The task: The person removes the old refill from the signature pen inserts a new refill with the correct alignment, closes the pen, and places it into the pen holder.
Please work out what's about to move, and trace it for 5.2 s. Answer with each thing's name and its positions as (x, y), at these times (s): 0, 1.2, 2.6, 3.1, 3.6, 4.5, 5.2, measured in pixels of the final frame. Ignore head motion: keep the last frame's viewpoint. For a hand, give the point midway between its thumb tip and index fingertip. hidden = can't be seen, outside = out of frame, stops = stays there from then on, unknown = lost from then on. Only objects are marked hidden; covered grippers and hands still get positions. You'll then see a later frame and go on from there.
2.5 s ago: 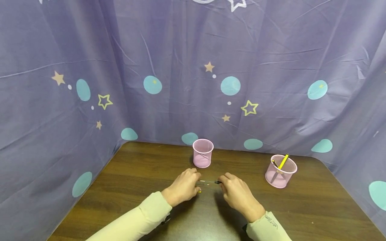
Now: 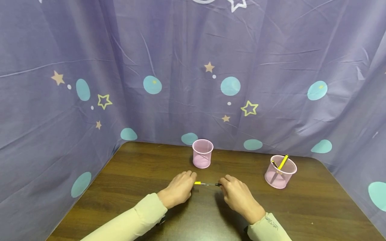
yellow pen barrel: (197, 183) (201, 184) (209, 185) stops
left hand: (186, 185) (190, 186) (199, 186) (199, 187) (200, 186) (200, 188) (199, 190)

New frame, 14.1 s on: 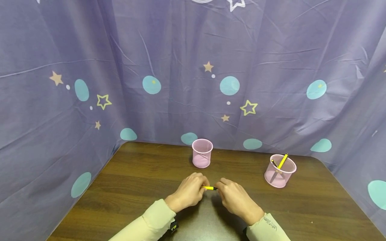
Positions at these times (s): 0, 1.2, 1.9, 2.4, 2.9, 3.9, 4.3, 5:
yellow pen barrel: (208, 188) (208, 188) (205, 185) (205, 184) (205, 179) (205, 179) (206, 177) (207, 174)
black pen grip with refill: (215, 188) (216, 189) (217, 187) (217, 186) (218, 184) (218, 185) (221, 184) (224, 182)
left hand: (202, 189) (202, 189) (198, 185) (198, 184) (199, 177) (198, 176) (199, 174) (201, 171)
right hand: (213, 190) (214, 191) (215, 189) (214, 188) (215, 186) (215, 186) (215, 186) (230, 184)

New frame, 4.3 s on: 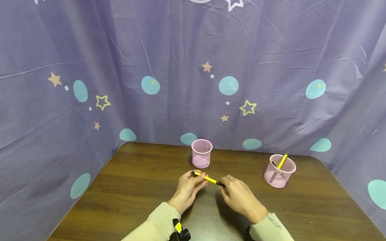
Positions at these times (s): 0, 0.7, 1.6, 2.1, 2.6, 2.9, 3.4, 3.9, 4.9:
yellow pen barrel: (206, 177) (206, 174) (215, 170) (221, 167) (226, 164) (230, 162) (233, 160) (234, 159) (242, 157)
black pen grip with refill: (220, 184) (223, 182) (231, 180) (237, 178) (242, 175) (246, 173) (249, 171) (250, 171) (258, 166)
left hand: (198, 174) (200, 172) (210, 166) (215, 163) (220, 159) (223, 157) (225, 155) (226, 154) (233, 152)
right hand: (215, 186) (230, 184) (254, 176) (261, 180) (270, 177) (274, 175) (280, 172) (283, 169) (279, 169)

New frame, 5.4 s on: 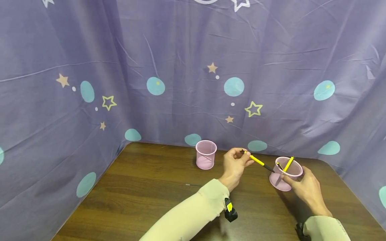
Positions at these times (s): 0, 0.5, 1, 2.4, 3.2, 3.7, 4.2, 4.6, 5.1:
yellow pen barrel: (253, 158) (258, 158) (265, 158) (273, 161) (279, 165) (281, 167) (284, 170) (283, 169) (280, 167)
black pen grip with refill: (269, 169) (274, 169) (281, 170) (286, 170) hidden hidden hidden hidden hidden
left hand: (245, 154) (249, 152) (254, 153) (263, 156) (269, 161) (271, 163) (275, 165) (275, 167) (274, 170)

